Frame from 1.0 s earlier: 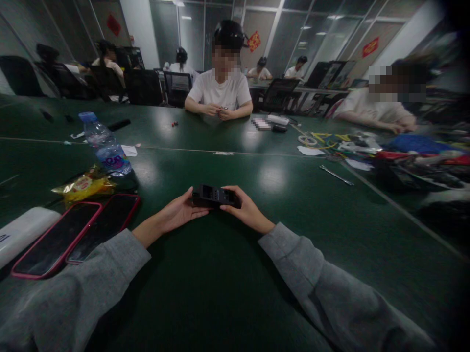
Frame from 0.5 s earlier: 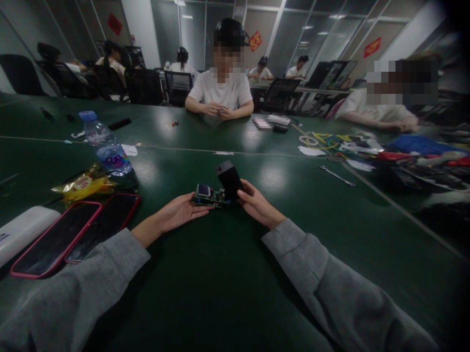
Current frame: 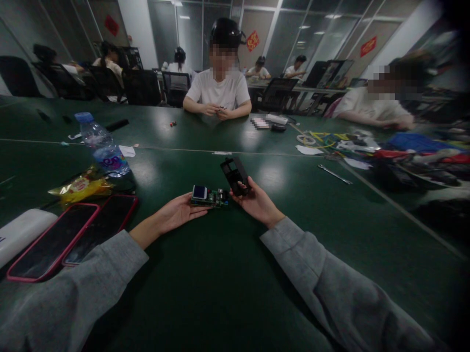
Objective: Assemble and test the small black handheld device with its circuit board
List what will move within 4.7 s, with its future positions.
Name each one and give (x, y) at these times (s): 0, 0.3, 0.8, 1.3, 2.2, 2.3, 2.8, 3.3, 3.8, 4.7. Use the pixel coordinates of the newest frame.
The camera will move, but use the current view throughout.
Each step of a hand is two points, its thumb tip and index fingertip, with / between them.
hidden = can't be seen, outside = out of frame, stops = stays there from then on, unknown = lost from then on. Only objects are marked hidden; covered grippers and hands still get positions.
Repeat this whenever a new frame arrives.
black plastic device casing: (236, 176) (236, 177) (236, 180) (230, 181) (221, 193) (217, 195) (216, 201) (212, 197) (215, 197) (209, 203)
left hand: (196, 195)/(205, 192) (196, 196)/(205, 192) (196, 197)/(204, 191) (197, 198)/(205, 192) (199, 203)/(207, 193) (198, 201)/(206, 193) (199, 200)/(205, 192) (196, 197)/(204, 191) (197, 196)/(196, 185) (203, 215)/(201, 193)
right hand: (249, 178)/(242, 180) (249, 177)/(243, 181) (248, 178)/(240, 180) (244, 180)/(238, 180) (229, 200)/(228, 183) (227, 205)/(226, 185) (221, 214)/(219, 192) (229, 194)/(223, 187) (229, 196)/(223, 190) (229, 197)/(221, 195)

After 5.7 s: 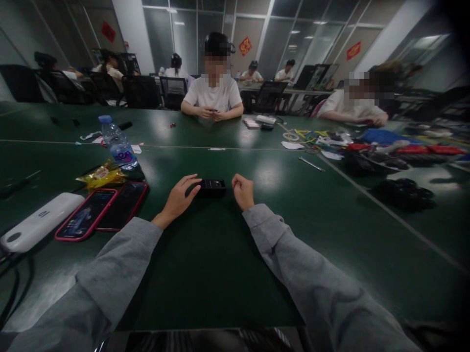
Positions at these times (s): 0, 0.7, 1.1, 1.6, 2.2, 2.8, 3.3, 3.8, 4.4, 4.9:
left hand: (198, 187)/(201, 180) (199, 188)/(183, 196) (197, 184)/(182, 192) (197, 183)/(182, 191) (196, 184)/(183, 191) (197, 184)/(184, 192) (195, 182)/(190, 177) (202, 194)/(198, 181) (204, 194)/(201, 182) (204, 196)/(202, 183)
right hand: (238, 184)/(234, 188) (228, 191)/(222, 197) (226, 190)/(222, 198) (230, 187)/(223, 188) (232, 184)/(222, 173) (228, 194)/(217, 173) (231, 186)/(228, 172) (216, 194)/(218, 181) (218, 194)/(219, 180) (223, 185)/(221, 178)

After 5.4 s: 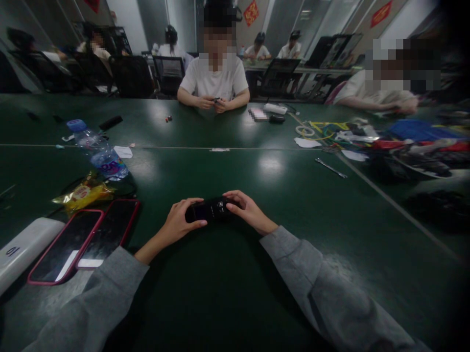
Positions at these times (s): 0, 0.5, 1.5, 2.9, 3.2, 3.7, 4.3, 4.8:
black plastic device casing: (211, 209) (214, 206) (214, 204) (209, 204) (213, 203) (209, 210) (204, 220) (200, 225)
left hand: (206, 221)/(203, 201) (199, 208)/(200, 198) (194, 202)/(198, 197) (197, 198)/(204, 195) (196, 197)/(201, 193) (193, 204)/(198, 206) (190, 213)/(194, 218) (184, 212)/(187, 221)
right hand: (228, 206)/(224, 196) (232, 202)/(229, 192) (232, 200)/(228, 194) (228, 199)/(224, 198) (230, 199)/(226, 195) (226, 201)/(222, 200) (222, 210)/(215, 211) (200, 239)/(207, 212)

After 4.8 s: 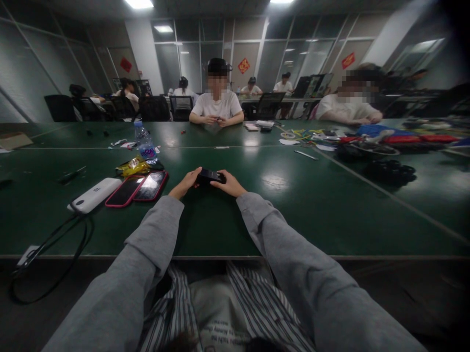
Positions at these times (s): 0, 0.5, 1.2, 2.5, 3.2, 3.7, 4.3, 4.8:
left hand: (202, 167)/(203, 177) (201, 168)/(202, 180) (197, 164)/(202, 174) (211, 173)/(210, 172) (204, 167)/(207, 173) (210, 170)/(208, 170) (211, 169)/(209, 168) (213, 176)/(210, 171)
right hand: (212, 184)/(216, 172) (214, 187)/(209, 172) (216, 181)/(217, 169) (214, 177)/(217, 170) (214, 187)/(205, 174) (217, 171)/(219, 170) stops

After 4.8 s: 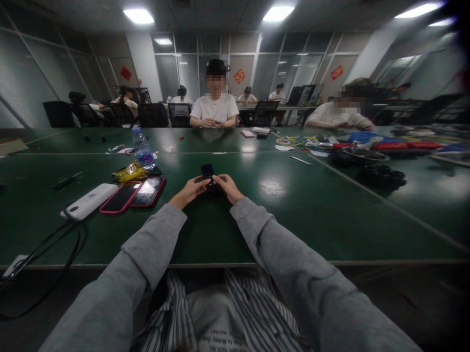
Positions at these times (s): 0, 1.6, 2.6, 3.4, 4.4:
black plastic device casing: (209, 176) (203, 182) hidden (234, 173) (219, 173)
left hand: (210, 181)/(207, 176) (196, 170)/(203, 177) (192, 170)/(205, 176) stops
right hand: (214, 176)/(217, 178) (201, 189)/(206, 178) unknown

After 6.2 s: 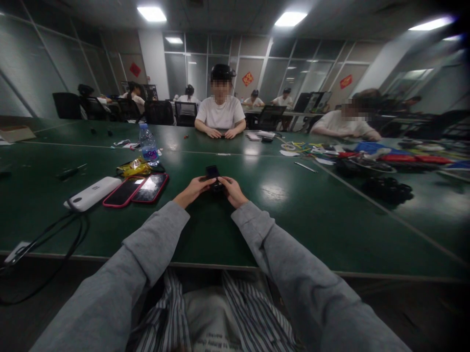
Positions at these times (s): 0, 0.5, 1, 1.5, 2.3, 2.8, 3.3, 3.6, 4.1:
left hand: (214, 181)/(212, 176) (212, 178)/(210, 176) (207, 172)/(209, 177) stops
right hand: (219, 178)/(222, 177) (217, 178)/(220, 177) (222, 177)/(225, 175) (228, 171)/(227, 176) stops

